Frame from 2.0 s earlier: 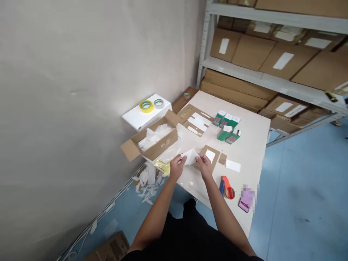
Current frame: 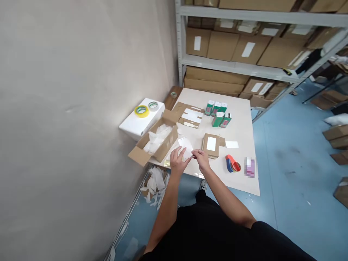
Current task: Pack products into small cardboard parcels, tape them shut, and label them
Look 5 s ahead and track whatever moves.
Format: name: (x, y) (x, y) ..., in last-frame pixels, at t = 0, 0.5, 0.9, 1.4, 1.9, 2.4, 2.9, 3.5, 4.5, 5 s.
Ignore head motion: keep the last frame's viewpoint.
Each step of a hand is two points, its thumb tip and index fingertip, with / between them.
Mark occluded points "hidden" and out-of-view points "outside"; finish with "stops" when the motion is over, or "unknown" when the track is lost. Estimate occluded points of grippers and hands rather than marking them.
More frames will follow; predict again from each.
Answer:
white shipping label: (185, 149) (215, 137) (215, 144) (214, 146) (213, 147) (208, 148) (193, 141) hidden hidden hidden
small taped cardboard parcel: (211, 145) (211, 145) (211, 145) (211, 145) (211, 145) (205, 145) (199, 144) (201, 146) (154, 213) outside
left hand: (191, 157)/(186, 149) (211, 143)/(207, 143) (211, 148)/(210, 149) (209, 150)/(209, 150) (211, 149)/(211, 145) (211, 151)/(207, 144) (196, 147)/(194, 143) (203, 152)/(194, 144) (172, 222)/(145, 224) outside
right hand: (192, 150)/(192, 152) (220, 141)/(219, 143) (219, 149)/(222, 147) (217, 152)/(219, 150) (216, 153)/(219, 153) (210, 155)/(211, 151) (204, 153)/(207, 150) (207, 151)/(206, 146) (174, 209)/(168, 196) outside

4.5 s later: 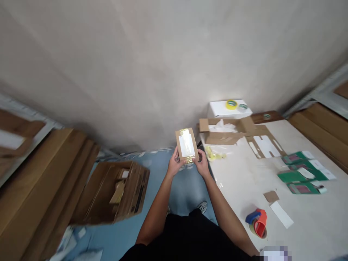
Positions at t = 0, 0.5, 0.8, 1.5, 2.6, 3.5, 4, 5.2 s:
small taped cardboard parcel: (186, 146) (116, 175) (79, 202) (69, 215) hidden hidden hidden hidden
green and white product box: (295, 175) (295, 175) (295, 175) (295, 175) (295, 175) (295, 175) (290, 170) (255, 173)
left hand: (188, 161)/(177, 146) (118, 187)/(110, 180) (78, 210)/(67, 209) (56, 205)/(50, 201) (248, 160)/(249, 152) (273, 153)/(278, 151) (279, 161)/(284, 158) (255, 165)/(264, 167)
right hand: (194, 159)/(197, 151) (127, 179)/(130, 170) (94, 195)/(99, 184) (96, 189)/(98, 180) (255, 175)/(254, 170) (284, 165)/(291, 166) (296, 167)/(300, 168) (258, 169)/(260, 172)

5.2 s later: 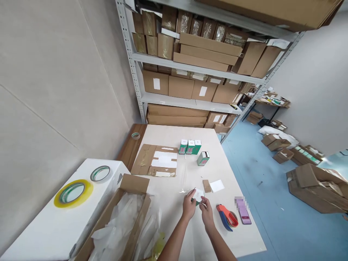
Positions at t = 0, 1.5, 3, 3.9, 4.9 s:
green and white product box: (197, 197) (194, 206) (195, 210) hidden (208, 219)
cream bottle with metal cap: hidden hidden (195, 208) (215, 189) (227, 194)
left hand: (194, 201)/(197, 190) (192, 199)/(191, 196) (199, 218)/(195, 201) unknown
right hand: (201, 203)/(201, 198) (202, 225)/(199, 206) (198, 209)/(198, 205) (218, 179)/(218, 164) (227, 213)/(226, 175)

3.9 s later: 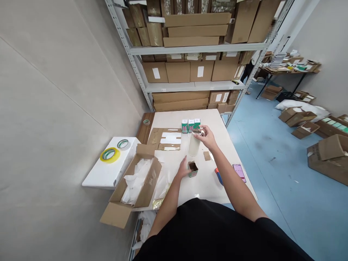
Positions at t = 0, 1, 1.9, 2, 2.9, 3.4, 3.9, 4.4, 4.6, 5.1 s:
cream bottle with metal cap: (195, 144) (202, 145) (197, 141) (198, 141) (196, 139) (196, 142) (196, 141) (194, 147) (191, 149) (191, 159)
right hand: (195, 135)/(198, 126) (201, 156)/(206, 135) (198, 157)/(205, 135) (198, 155)/(204, 135) (196, 153)/(206, 133) (196, 154)/(204, 133) (196, 154)/(204, 135) (195, 157)/(202, 142) (197, 163)/(200, 157) (197, 166)/(197, 169)

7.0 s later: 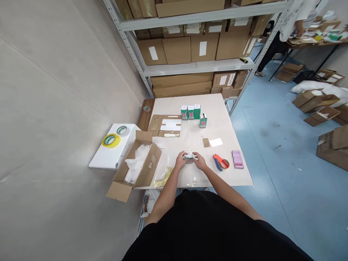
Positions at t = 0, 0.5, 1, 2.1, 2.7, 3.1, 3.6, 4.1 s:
green and white product box: (189, 157) (190, 158) (190, 157) (172, 147) stops
left hand: (187, 160)/(188, 155) (189, 159)/(188, 154) (189, 158)/(189, 154) (171, 154)/(171, 144) (169, 149)/(170, 142) (160, 141)/(162, 134) (155, 133)/(157, 131) (157, 137)/(157, 135)
right hand: (194, 160)/(192, 154) (194, 165)/(191, 155) (195, 167)/(191, 157) (177, 154)/(174, 145) (177, 150)/(176, 143) (177, 137)/(179, 134) (177, 133)/(180, 133) unknown

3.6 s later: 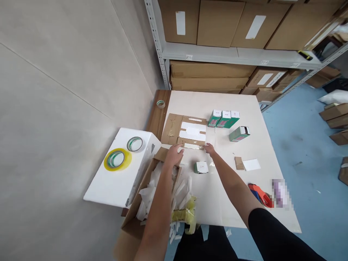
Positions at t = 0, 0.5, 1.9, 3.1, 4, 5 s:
foldable cardboard carton with white labels: (185, 132) hidden (252, 164) (225, 186) (232, 192) (230, 188)
left hand: (182, 149)/(183, 145) (181, 151)/(179, 146) (219, 187)/(205, 174) (219, 208)/(201, 191) (226, 200)/(220, 183) (236, 206)/(223, 189)

